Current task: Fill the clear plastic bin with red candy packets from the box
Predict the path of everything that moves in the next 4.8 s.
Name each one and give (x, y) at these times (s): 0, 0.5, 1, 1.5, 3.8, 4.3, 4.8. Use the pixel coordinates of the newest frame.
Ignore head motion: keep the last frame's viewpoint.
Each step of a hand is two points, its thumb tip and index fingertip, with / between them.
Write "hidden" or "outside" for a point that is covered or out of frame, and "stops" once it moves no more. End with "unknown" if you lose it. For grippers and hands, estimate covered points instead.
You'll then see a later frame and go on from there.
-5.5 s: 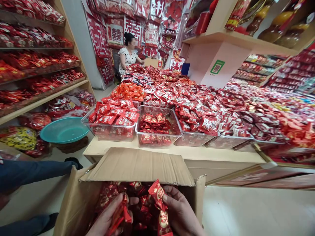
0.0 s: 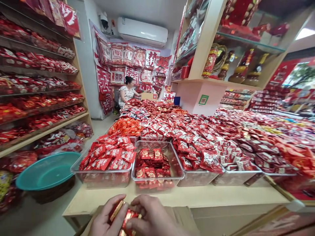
bunch of red candy packets: (126, 220) (128, 233) outside outside hidden hidden (141, 183)
left hand: (127, 206)/(127, 198) (132, 209)/(135, 199) (125, 218)/(132, 213) (128, 220)/(136, 211) unknown
right hand: (129, 221)/(131, 205) (140, 211)/(141, 203) (142, 211)/(143, 197) (144, 204)/(147, 190) (163, 168)/(160, 167) (160, 164)/(160, 162) (144, 182)/(141, 177)

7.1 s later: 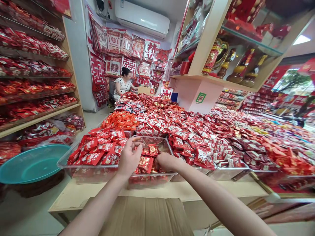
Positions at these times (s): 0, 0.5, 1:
bunch of red candy packets: (145, 165) (145, 158) hidden
right hand: (162, 165)/(158, 168) (146, 161)/(147, 154) (162, 143)/(161, 144)

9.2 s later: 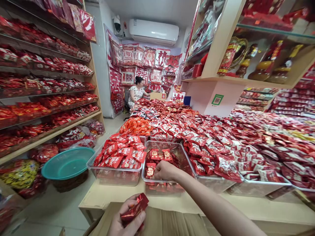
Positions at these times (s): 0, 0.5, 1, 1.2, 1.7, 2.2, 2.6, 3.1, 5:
bunch of red candy packets: (135, 210) (139, 214) (146, 223) (147, 227) (146, 228) (146, 225) (147, 221) (149, 225) (146, 222)
left hand: (146, 210)/(142, 209) (142, 209)/(142, 199) (146, 209)/(151, 201) (149, 211)/(152, 202) (151, 213)/(153, 203) (149, 214)/(148, 197) (150, 215)/(150, 203) (152, 217)/(152, 202) (148, 213)/(147, 202)
right hand: (157, 179)/(160, 180) (151, 188)/(147, 182) (153, 202)/(157, 204) (152, 204)/(155, 205) (151, 209)/(155, 209) (161, 206)/(153, 204) (156, 212)/(153, 200) (156, 201)/(156, 190) outside/(147, 210)

